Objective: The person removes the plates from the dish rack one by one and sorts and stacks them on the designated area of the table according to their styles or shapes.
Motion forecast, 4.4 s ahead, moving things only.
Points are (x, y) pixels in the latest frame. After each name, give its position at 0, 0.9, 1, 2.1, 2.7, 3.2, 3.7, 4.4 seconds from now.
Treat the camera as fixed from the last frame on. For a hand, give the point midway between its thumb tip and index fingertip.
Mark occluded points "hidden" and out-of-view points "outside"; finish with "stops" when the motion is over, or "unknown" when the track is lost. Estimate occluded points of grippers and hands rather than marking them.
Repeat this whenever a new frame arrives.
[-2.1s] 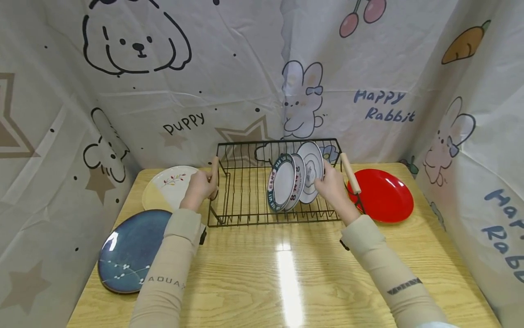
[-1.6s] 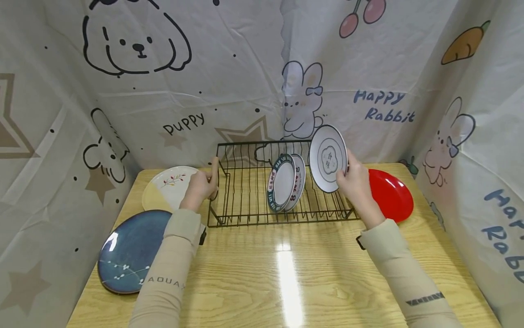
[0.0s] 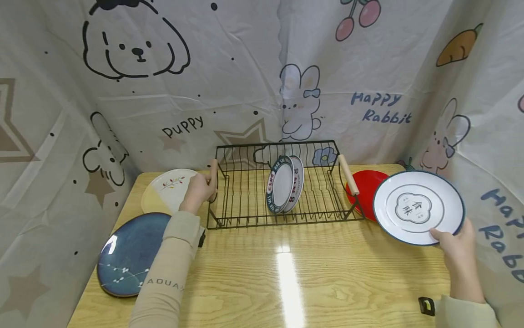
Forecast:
white plate with green flower emblem: (418, 208) (409, 258) (409, 260) (404, 262) stops
right hand: (430, 218) (420, 266) (419, 268) (414, 281) unknown

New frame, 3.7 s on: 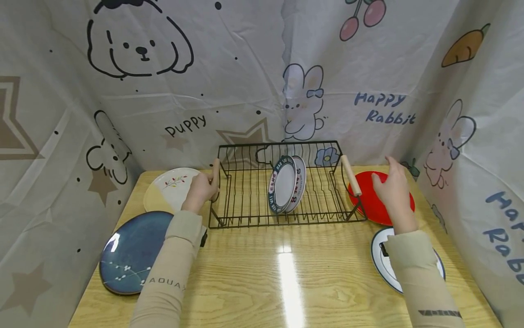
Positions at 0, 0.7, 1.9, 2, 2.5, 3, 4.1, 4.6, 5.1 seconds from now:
white plate with red characters: (296, 185) (296, 185) (296, 185) (296, 185) (298, 183) (310, 170) (393, 166) (424, 199) (424, 240)
right hand: (370, 165) (306, 169) (294, 179) (293, 179) (295, 178) (314, 166) (404, 169) (437, 205) (432, 242)

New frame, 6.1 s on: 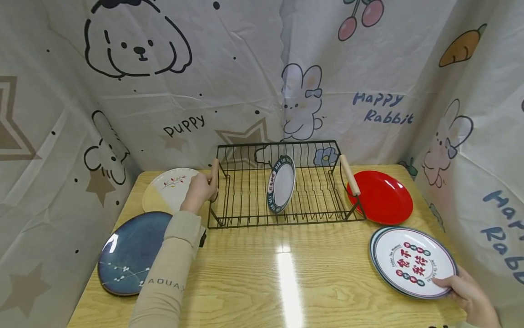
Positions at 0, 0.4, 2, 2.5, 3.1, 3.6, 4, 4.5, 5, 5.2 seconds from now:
right hand: (423, 270) (418, 273) (425, 251) (391, 182) (324, 161) (292, 169) (284, 175) stops

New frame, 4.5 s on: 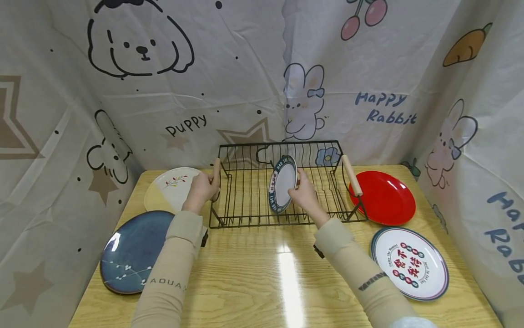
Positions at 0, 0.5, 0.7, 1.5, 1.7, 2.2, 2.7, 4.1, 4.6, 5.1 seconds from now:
plate with green lettered rim: (283, 184) (283, 184) (285, 182) (304, 167) (319, 163) (366, 163) (423, 182) (420, 259) (418, 263) (416, 263)
right hand: (287, 177) (287, 176) (288, 174) (311, 160) (328, 158) (382, 163) (439, 186) (438, 260) (430, 271) (434, 274)

